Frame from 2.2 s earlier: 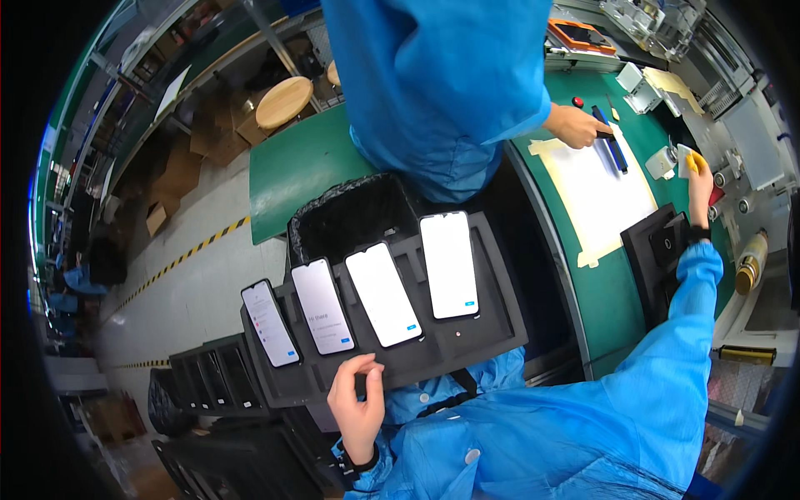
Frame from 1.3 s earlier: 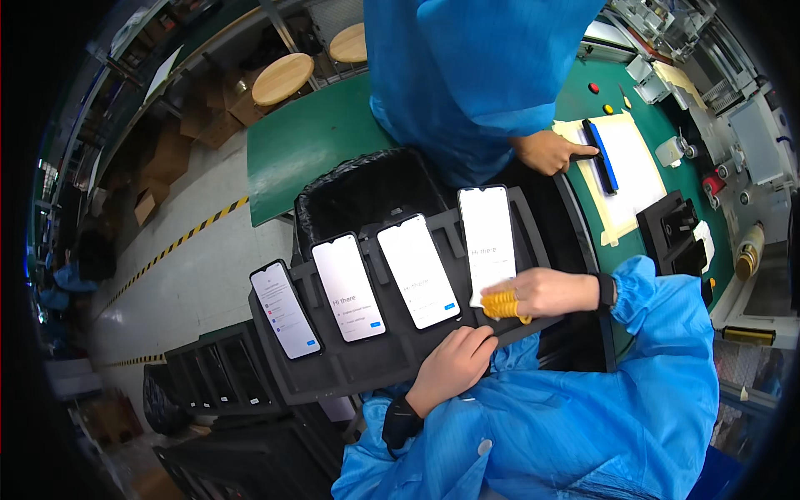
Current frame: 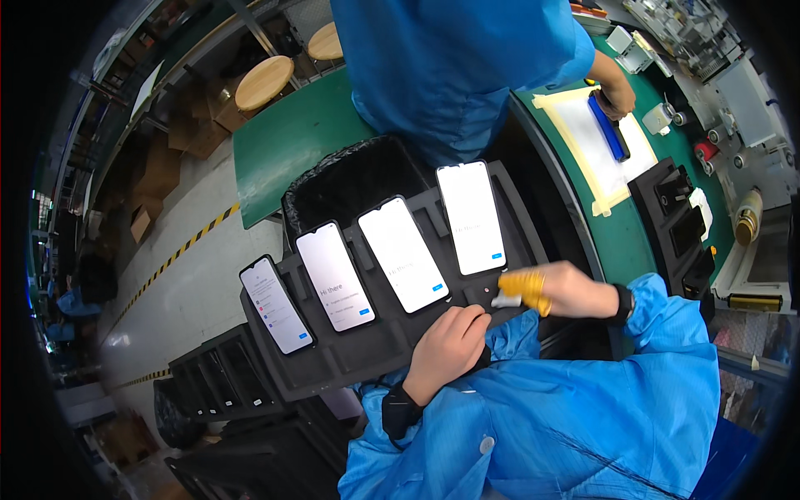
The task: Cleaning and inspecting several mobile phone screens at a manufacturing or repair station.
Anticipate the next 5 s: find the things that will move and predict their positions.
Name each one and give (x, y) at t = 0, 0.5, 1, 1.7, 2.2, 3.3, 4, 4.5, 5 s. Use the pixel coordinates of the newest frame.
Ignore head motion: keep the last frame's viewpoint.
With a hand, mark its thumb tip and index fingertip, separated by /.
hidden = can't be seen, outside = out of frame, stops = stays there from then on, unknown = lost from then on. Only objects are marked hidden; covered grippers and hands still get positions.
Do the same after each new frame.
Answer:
white cleaning cloth: (506, 297) (384, 178) (437, 291) (390, 216) (444, 302) (338, 219) (330, 269) (260, 235) (258, 311)
left hand: (481, 331)/(486, 319) (457, 344)/(452, 330) (452, 346)/(447, 335) (451, 348)/(450, 336) (451, 352)/(448, 352) (408, 364)/(395, 360) (414, 363)/(403, 358) stops
right hand: (524, 295)/(507, 285) (407, 183)/(397, 172) (459, 293)/(437, 279) (419, 231)/(397, 217) (456, 300)/(439, 290) (368, 243)/(362, 238) (369, 287)/(341, 279) (282, 239)/(271, 227) (282, 309)/(277, 307)

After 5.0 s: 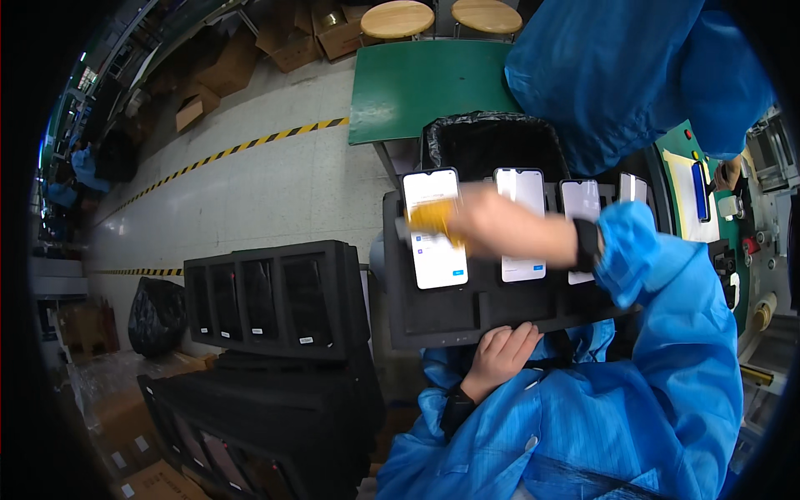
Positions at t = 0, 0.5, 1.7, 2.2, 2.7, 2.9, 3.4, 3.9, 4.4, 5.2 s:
white cleaning cloth: (406, 227) (476, 316) (683, 390) (655, 426) (659, 429) (671, 445) (621, 257) (622, 256) (628, 240) (622, 271)
black foam tray with four lit phones: (531, 256) (540, 253) (671, 312) (671, 341) (674, 340) (694, 328) stops
black phone with screen off: hidden hidden hidden hidden (618, 270) (618, 270) (606, 248) (612, 251) (618, 236) (625, 232)
black phone with screen off: hidden hidden hidden hidden hidden (575, 273) (574, 251) (561, 249) (575, 234) (575, 234)
black phone with screen off: hidden hidden hidden hidden hidden hidden (502, 257) (502, 257) (506, 249) (500, 231)
left hand: (535, 337)/(533, 329) (532, 346)/(532, 336) (602, 220)/(625, 177) (669, 248)/(685, 240) (671, 253)/(684, 234) (660, 220)/(667, 214) (560, 269)/(545, 230) (551, 254)/(541, 233) (531, 253)/(521, 226) (512, 230)/(473, 204)
right hand: (446, 236)/(438, 231) (511, 320)/(500, 305) (686, 399)/(692, 386) (658, 430)/(662, 424) (662, 435)/(668, 430) (681, 450)/(683, 439) (622, 260)/(617, 247) (627, 246)/(619, 243) (630, 231)/(621, 225) (632, 261)/(626, 256)

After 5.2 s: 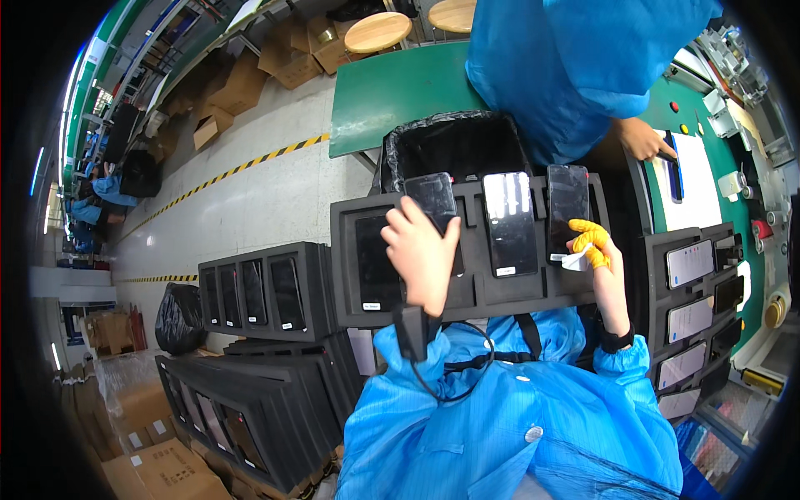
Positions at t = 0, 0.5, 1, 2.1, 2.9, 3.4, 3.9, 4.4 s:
white cleaning cloth: (572, 259) (553, 254) (477, 239) hidden hidden hidden hidden hidden
black phone with screen off: (378, 264) (376, 245) (378, 236) stops
clear protective film: hidden hidden (378, 236) (373, 317) hidden hidden hidden hidden
clear protective film: hidden (437, 225) (437, 225) (437, 225) (422, 246) hidden hidden hidden
clear protective film: hidden (513, 222) (513, 222) (513, 222) (513, 222) (513, 214) (511, 215) (535, 276)
left hand: (450, 223)/(406, 203) (395, 250)/(350, 229) (373, 262)/(352, 242) (370, 327)/(374, 324) (450, 286)/(449, 272) (529, 286)/(536, 266) (517, 277)/(522, 253) (519, 314)/(528, 306)
right hand: (584, 247)/(576, 242) (565, 246)/(554, 240) (450, 225)/(445, 225) (404, 338)/(398, 324) (456, 273)/(458, 257) (541, 181)/(543, 174) (531, 183)/(535, 177) (581, 291)/(588, 277)

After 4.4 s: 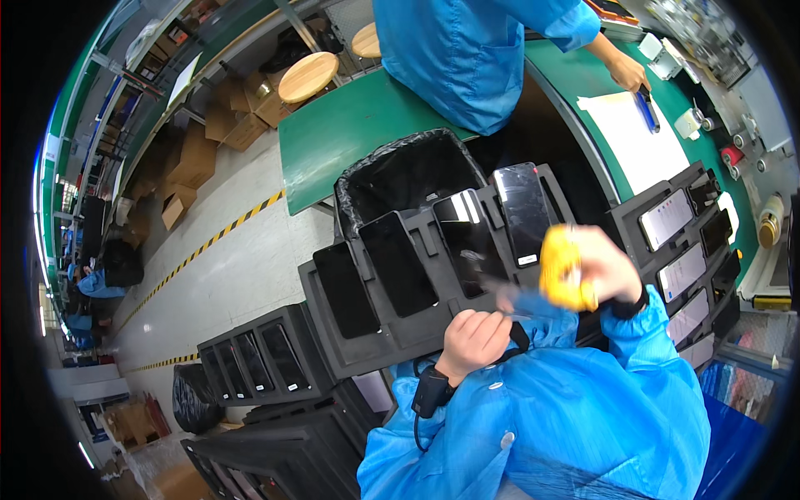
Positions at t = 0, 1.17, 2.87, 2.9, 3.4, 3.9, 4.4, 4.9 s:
white cleaning cloth: hidden (605, 297) (530, 151) (528, 154) (516, 152) (538, 182) (531, 198) (515, 207)
clear protective film: (525, 215) (539, 284) hidden hidden hidden hidden hidden hidden
left hand: (500, 328)/(506, 319) (518, 281)/(512, 266) (523, 324)/(530, 308) stops
right hand: (548, 295)/(553, 279) (564, 315)/(568, 289) (540, 169)/(531, 158) (542, 166)/(533, 153) (531, 160)/(519, 152) (543, 189)/(539, 176) (542, 215)/(535, 203) (532, 215)/(522, 206)

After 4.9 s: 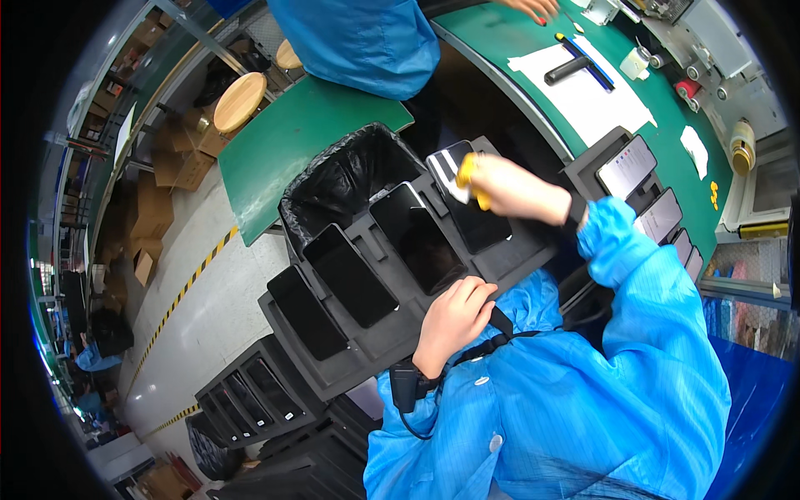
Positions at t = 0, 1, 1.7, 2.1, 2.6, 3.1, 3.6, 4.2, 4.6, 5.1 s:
white cleaning cloth: (458, 189) (432, 243) (386, 217) (378, 237) (335, 239) (309, 216) (304, 207) (348, 274) (328, 286) (362, 302)
black foam tray for dark phones: (405, 270) (389, 279) stops
left hand: (490, 304)/(492, 289) (466, 323)/(464, 311) (461, 325)/(459, 320) (460, 324)/(459, 318) (448, 333)/(445, 323) (450, 333)/(447, 325) (449, 334)/(446, 324) (451, 333)/(448, 324) (450, 334)/(447, 324) (454, 330)/(451, 319)
right hand: (479, 193)/(464, 186) (459, 251)/(445, 246) (411, 226)/(401, 219) (402, 244)/(390, 238) (356, 241)/(344, 238) (333, 219)/(317, 214) (319, 210)/(309, 204) (374, 282)/(358, 279) (353, 290)/(335, 287) (389, 303)/(374, 301)

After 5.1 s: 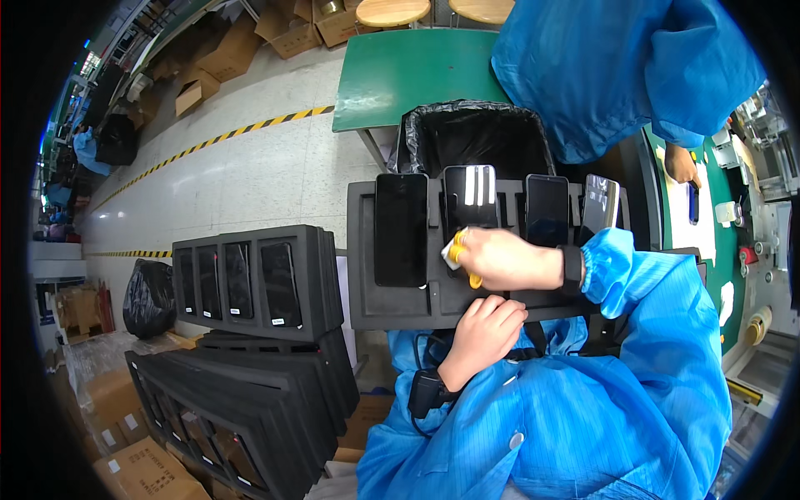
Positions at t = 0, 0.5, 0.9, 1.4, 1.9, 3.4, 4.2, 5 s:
white cleaning cloth: (451, 252) (412, 201) (412, 209) (389, 200) (402, 147) (658, 277) (714, 364) (705, 405)
black foam tray for dark phones: (504, 251) (509, 251) (508, 250) (509, 248) (524, 245) (585, 251) (724, 293) (729, 324)
black phone with screen off: (600, 210) (600, 210) (600, 210) (600, 210) (600, 210) (676, 256) (744, 345) (750, 375)
black phone with screen off: (546, 221) (546, 221) (546, 221) (546, 221) hidden (617, 235) (738, 312) (742, 338)
black phone with screen off: (471, 221) (471, 221) (471, 221) (471, 221) (471, 221) (599, 229) (749, 278) (761, 305)
black phone with screen off: (401, 230) (401, 230) (401, 230) (401, 230) (401, 230) (539, 218) (760, 253) (772, 277)
left hand: (518, 326)/(523, 314) (480, 323)/(481, 316) (483, 322)/(484, 317) (488, 320)/(488, 316) (506, 314)/(506, 310) (395, 256)/(381, 227) (713, 190)/(722, 179) (715, 190)/(723, 173)
right hand: (477, 269)/(465, 259) (432, 217)/(426, 207) (437, 224)/(423, 211) (414, 213)/(400, 204) (418, 160)/(410, 149) (665, 278)/(658, 268) (717, 365)/(718, 360) (707, 409)/(709, 403)

